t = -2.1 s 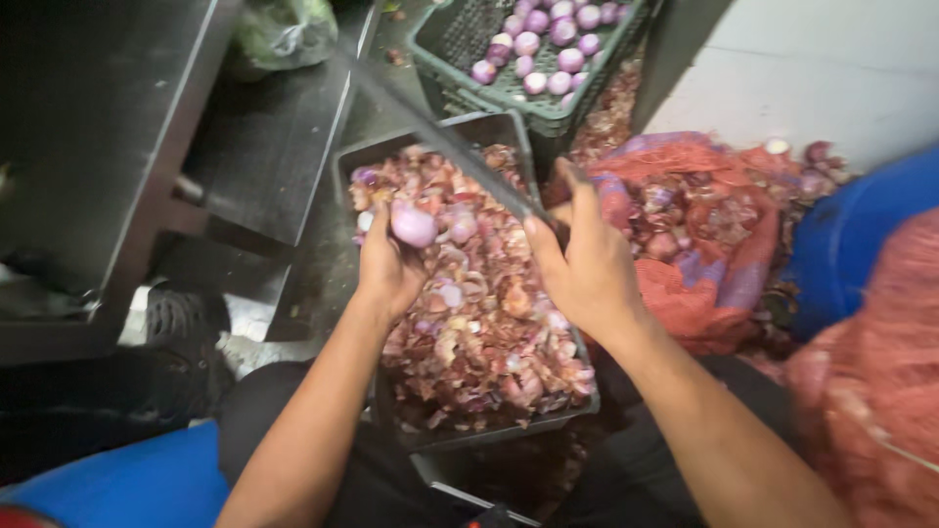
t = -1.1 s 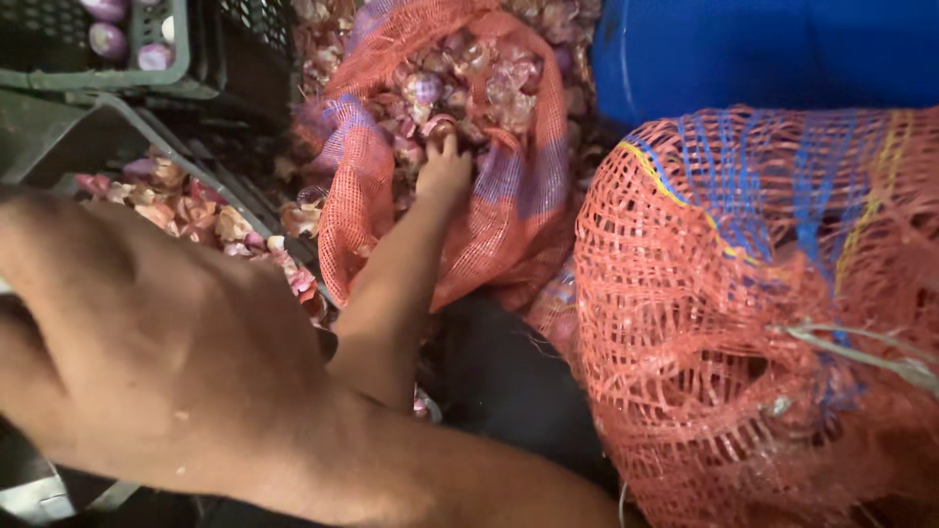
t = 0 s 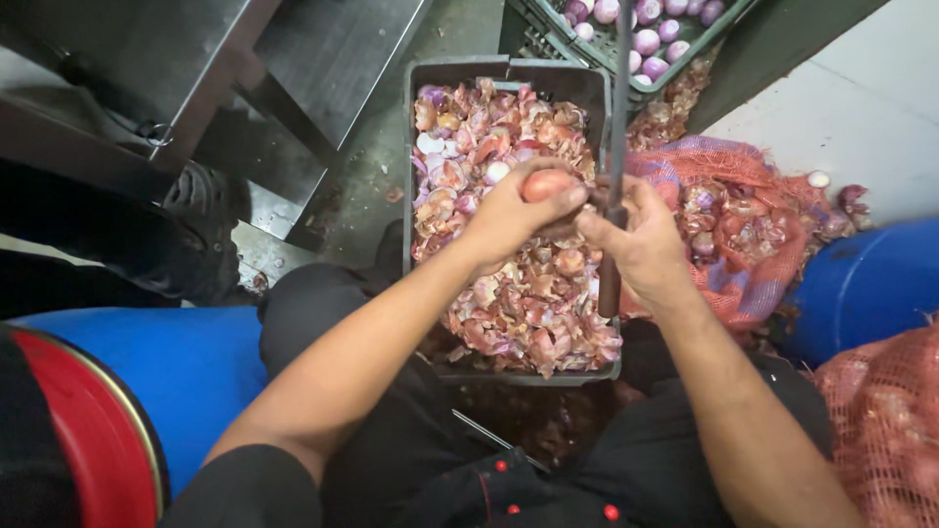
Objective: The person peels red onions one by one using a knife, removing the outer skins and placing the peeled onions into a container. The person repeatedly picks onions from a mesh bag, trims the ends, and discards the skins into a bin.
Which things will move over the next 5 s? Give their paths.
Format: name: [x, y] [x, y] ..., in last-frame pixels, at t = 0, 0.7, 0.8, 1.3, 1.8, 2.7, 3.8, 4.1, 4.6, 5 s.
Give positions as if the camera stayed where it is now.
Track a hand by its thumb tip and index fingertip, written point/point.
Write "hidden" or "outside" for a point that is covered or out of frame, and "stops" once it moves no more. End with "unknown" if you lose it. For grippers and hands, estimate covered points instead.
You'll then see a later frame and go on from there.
long kitchen knife: [619, 125] [659, 137] [654, 130] [591, 109] [564, 110] [525, 161] [606, 143] [586, 150] [582, 150] [629, 125]
red onion with reddish skin: [550, 189] [575, 183] [572, 183] [565, 180] [543, 160] [560, 209] [546, 184] [527, 216] [549, 228] [591, 216]
left hand: [576, 195]/[569, 168] [579, 173]/[593, 158] [564, 158]/[581, 148] [571, 174]/[582, 161] [548, 152]/[561, 145] [576, 210]/[569, 200] [545, 192]/[548, 141] [496, 167]/[530, 161] [519, 189]/[545, 200] [554, 250]/[548, 174]
right hand: [579, 220]/[596, 181] [605, 198]/[616, 191] [612, 188]/[617, 193] [614, 190]/[614, 196] [604, 200]/[605, 206] [559, 241]/[581, 246] [639, 239]/[618, 274] [621, 242]/[616, 258] [543, 270]/[562, 215] [576, 249]/[607, 195]

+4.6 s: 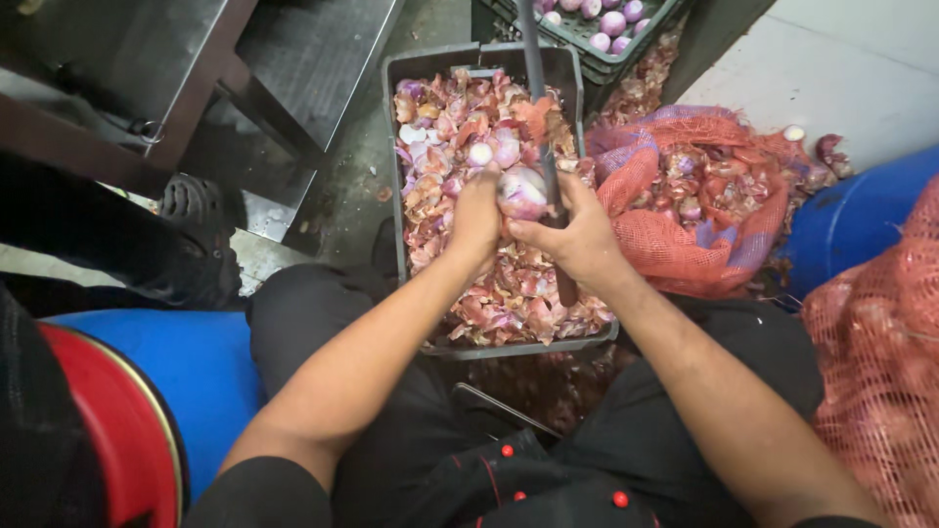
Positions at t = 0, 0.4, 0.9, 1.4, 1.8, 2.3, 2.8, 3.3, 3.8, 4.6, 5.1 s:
long kitchen knife: [540, 110] [582, 84] [544, 111] [552, 159] [533, 97] [504, 101] [492, 95] [463, 138] [546, 74] [507, 104] [535, 96]
red onion with reddish skin: [521, 194] [559, 177] [493, 158] [446, 111] [485, 144] [487, 143] [520, 167] [481, 120] [535, 136] [534, 175] [544, 159]
left hand: [491, 163]/[517, 173] [528, 214]/[516, 144] [523, 171]/[496, 150] [464, 112]/[448, 94] [463, 93]/[513, 127] [469, 94]/[507, 120] [508, 132]/[538, 143] [450, 84]/[495, 91] [525, 148]/[536, 136] [548, 207]/[554, 160] [531, 159]/[552, 128]
right hand: [516, 227]/[530, 176] [547, 207]/[570, 154] [577, 194]/[577, 174] [560, 200]/[558, 163] [559, 177]/[551, 195] [546, 185]/[547, 206] [541, 188]/[541, 201] [548, 187]/[536, 210] [584, 164]/[590, 185] [568, 178]/[580, 188] [558, 189]/[571, 181]

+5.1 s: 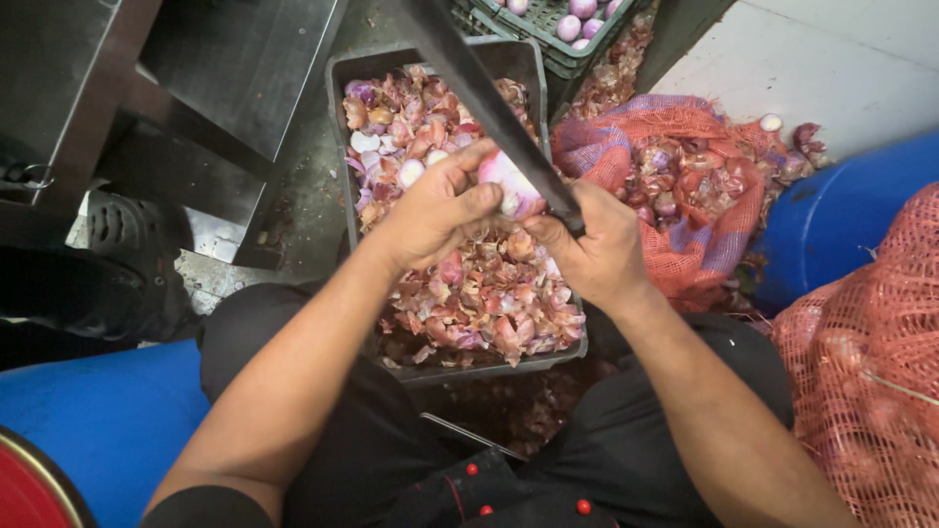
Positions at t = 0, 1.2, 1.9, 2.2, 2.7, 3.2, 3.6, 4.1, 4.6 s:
long kitchen knife: [496, 117] [452, 135] [538, 104] [456, 225] [464, 128] [446, 184] [536, 109] [571, 108] [514, 115]
red onion with reddish skin: [512, 185] [504, 202] [522, 186] [516, 183] [510, 194] [519, 200] [491, 175] [512, 204] [502, 195]
left hand: [495, 189]/[521, 146] [478, 198]/[524, 142] [504, 211]/[528, 146] [519, 233]/[520, 142] [505, 232]/[518, 154] [505, 242]/[519, 155] [507, 214]/[481, 122] [524, 247]/[525, 156] [526, 248]/[506, 149]
right hand: [526, 223]/[543, 208] [539, 218]/[574, 226] [538, 208]/[584, 196] [524, 235]/[564, 233] [549, 215]/[587, 218] [537, 231]/[587, 234] [537, 226]/[565, 208] [533, 239]/[555, 197] [534, 257]/[549, 232]

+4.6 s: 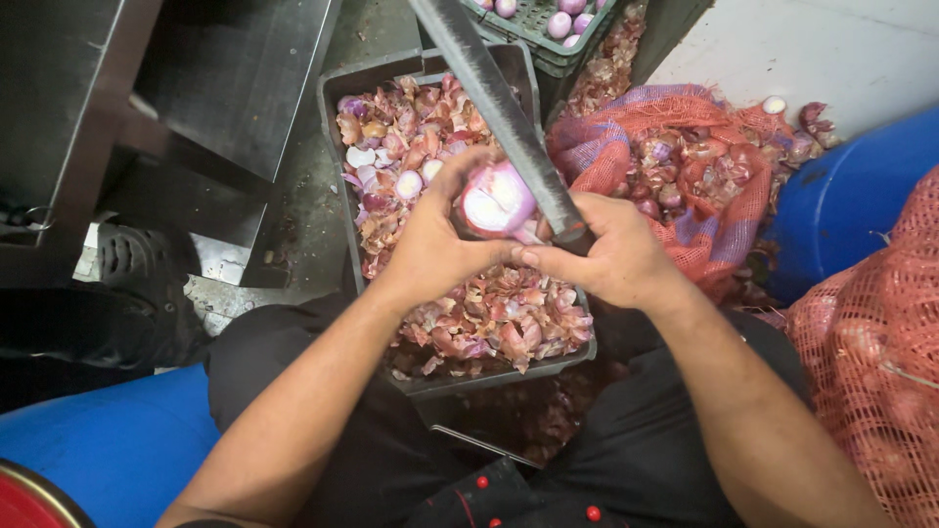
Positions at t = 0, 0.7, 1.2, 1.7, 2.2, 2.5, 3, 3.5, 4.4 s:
long kitchen knife: [502, 117] [532, 124] [560, 120] [583, 116] [566, 120] [548, 123] [464, 158] [415, 257] [420, 165]
red onion with reddish skin: [494, 199] [470, 189] [497, 186] [509, 196] [470, 166] [433, 156] [486, 199] [491, 205] [478, 198]
left hand: [521, 253]/[495, 153] [472, 188]/[455, 148] [511, 204]/[494, 142] [495, 194]/[501, 157] [435, 144]/[478, 152] [392, 131]/[445, 141] [462, 149]/[500, 167] [467, 154]/[500, 178] [448, 147]/[485, 185]
right hand: [531, 261]/[545, 235] [517, 239]/[521, 214] [531, 215]/[539, 193] [542, 217]/[547, 183] [539, 227]/[538, 195] [522, 228]/[533, 198] [498, 231]/[542, 206] [481, 255]/[539, 241] [495, 241]/[547, 220]

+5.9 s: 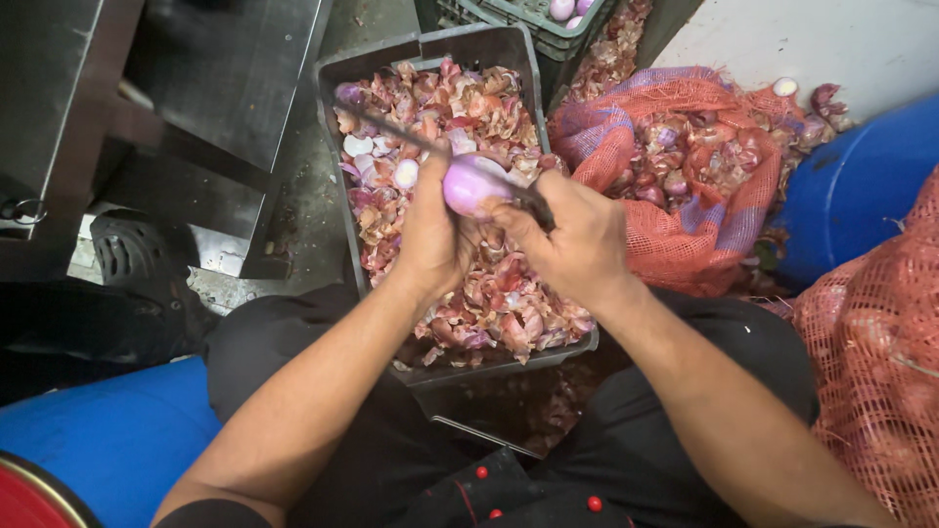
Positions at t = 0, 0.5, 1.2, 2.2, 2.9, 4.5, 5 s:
long kitchen knife: [458, 161] [459, 124] [381, 248] [398, 268] [501, 89] [727, 89] [721, 165]
red onion with reddish skin: [475, 186] [469, 178] [470, 179] [478, 172] [500, 184] hidden hidden
left hand: [433, 145]/[479, 156] [432, 142]/[476, 151] [432, 136]/[478, 162] [427, 133]/[484, 158] [459, 157]/[510, 165] unknown
right hand: [489, 214]/[539, 212] [478, 221]/[536, 200] [478, 260]/[511, 249] [485, 262]/[531, 244] [521, 184]/[548, 174] [688, 83]/[701, 88] [765, 135]/[767, 138]

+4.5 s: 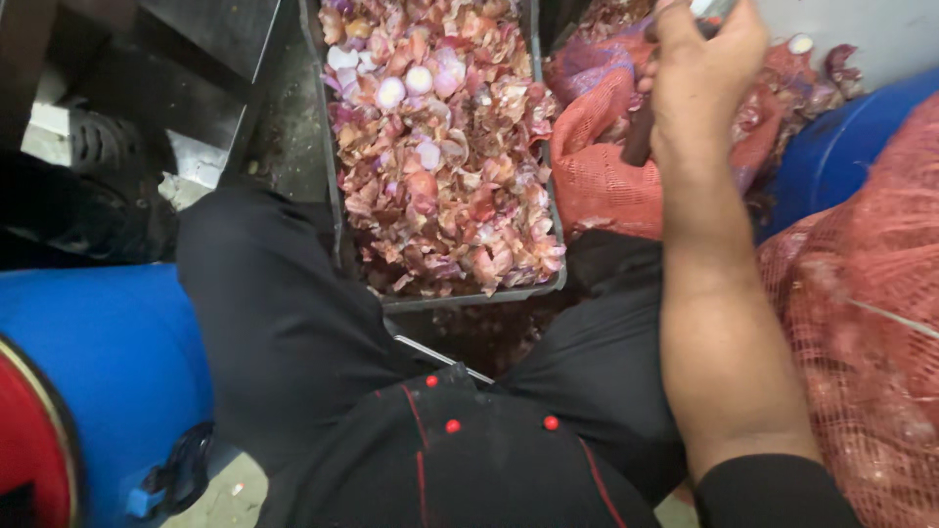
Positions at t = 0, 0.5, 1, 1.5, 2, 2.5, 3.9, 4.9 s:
long kitchen knife: [707, 9] [691, 102] [855, 111] [833, 48] outside [493, 0] outside [384, 14]
red onion with purple-brown skin: hidden hidden hidden hidden [622, 131] [459, 130] [392, 64] [427, 101]
right hand: outside/[681, 6] [741, 69]/[742, 74] [938, 52]/[910, 62] outside outside [481, 108]/[503, 91] [486, 70]/[477, 84] [453, 102]/[470, 123]

